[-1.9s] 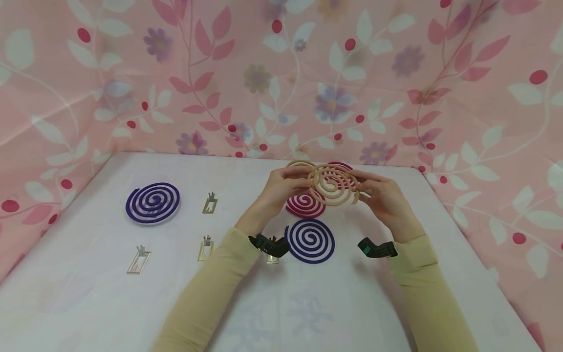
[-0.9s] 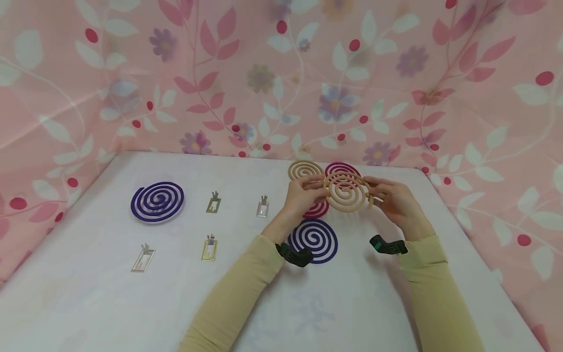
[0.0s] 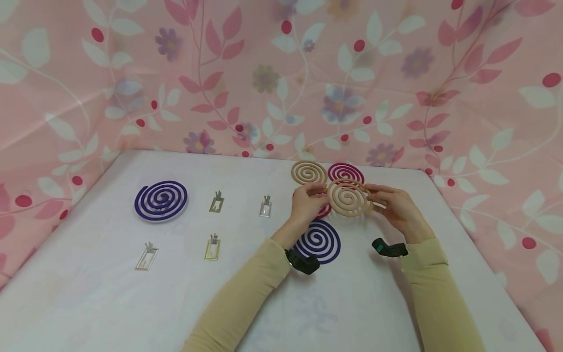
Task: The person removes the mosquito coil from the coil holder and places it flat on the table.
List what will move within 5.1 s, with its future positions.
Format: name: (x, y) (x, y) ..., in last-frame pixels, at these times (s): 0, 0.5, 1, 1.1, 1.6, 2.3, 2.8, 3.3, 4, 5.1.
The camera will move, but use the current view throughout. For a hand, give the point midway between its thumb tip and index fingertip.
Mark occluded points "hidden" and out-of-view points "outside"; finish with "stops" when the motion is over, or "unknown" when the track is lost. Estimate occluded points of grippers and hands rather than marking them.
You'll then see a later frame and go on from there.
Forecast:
beige spiral mosquito coil: (348, 198) (351, 201) (354, 206) stops
left hand: (328, 193) (330, 196) (336, 201) (337, 202) (341, 207) (343, 209) (344, 207) (342, 208) (342, 199) (299, 187)
right hand: (367, 190) (371, 191) (375, 195) (376, 196) (377, 198) (377, 197) (376, 196) (376, 197) (378, 188) (358, 171)

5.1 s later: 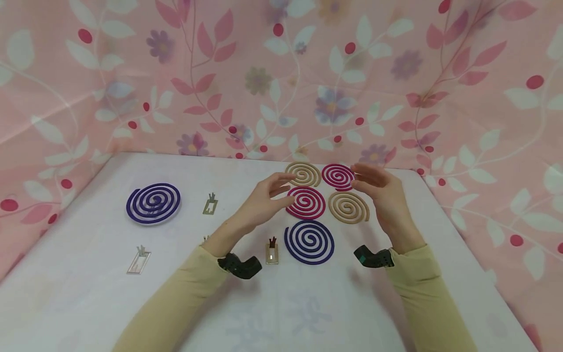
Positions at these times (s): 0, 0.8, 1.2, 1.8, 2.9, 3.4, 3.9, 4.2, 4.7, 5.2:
left hand: (293, 188) (175, 179) (142, 176) (112, 184) (115, 198) (116, 199) (116, 198) (117, 198) (117, 194) (122, 187)
right hand: (350, 171) (291, 164) (244, 156) (204, 152) (173, 202) (172, 210) (170, 209) (169, 208) (170, 205) (173, 198)

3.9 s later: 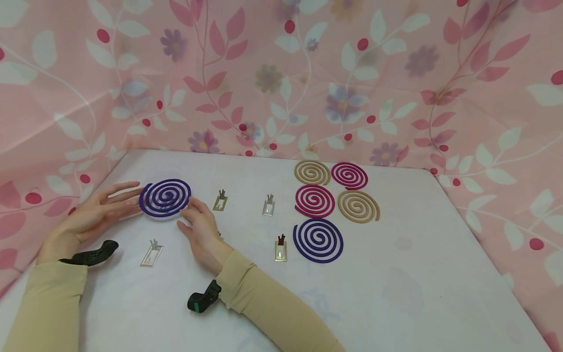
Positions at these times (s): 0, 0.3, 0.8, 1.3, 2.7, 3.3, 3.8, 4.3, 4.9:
purple spiral mosquito coil: (165, 198) (165, 197) (166, 194) (168, 188) (187, 183) (196, 184) (213, 186) (228, 190) (246, 198)
left hand: (131, 193) (132, 193) (132, 189) (136, 183) (155, 174) (165, 174) (184, 177) (201, 181) (220, 191)
right hand: (182, 204) (181, 204) (182, 201) (184, 194) (206, 182) (217, 184) (235, 185) (252, 190) (271, 198)

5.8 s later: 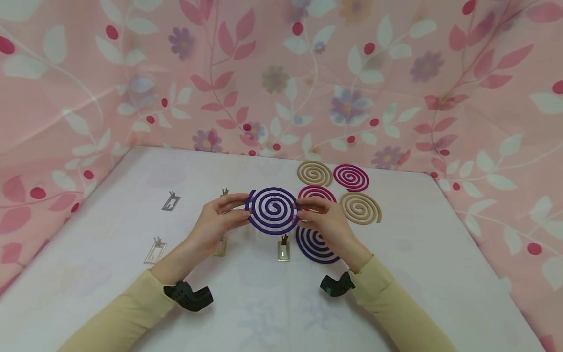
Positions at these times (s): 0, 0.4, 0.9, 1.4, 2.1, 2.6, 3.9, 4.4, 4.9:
purple spiral mosquito coil: (273, 210) (295, 217) (315, 212) (334, 207) (344, 206) (352, 214) (365, 234) (369, 240) (371, 245)
left hand: (246, 205) (270, 209) (290, 207) (310, 197) (320, 196) (328, 206) (343, 229) (348, 235) (352, 238)
right hand: (296, 207) (318, 215) (337, 210) (358, 200) (367, 201) (371, 208) (383, 225) (387, 232) (389, 234)

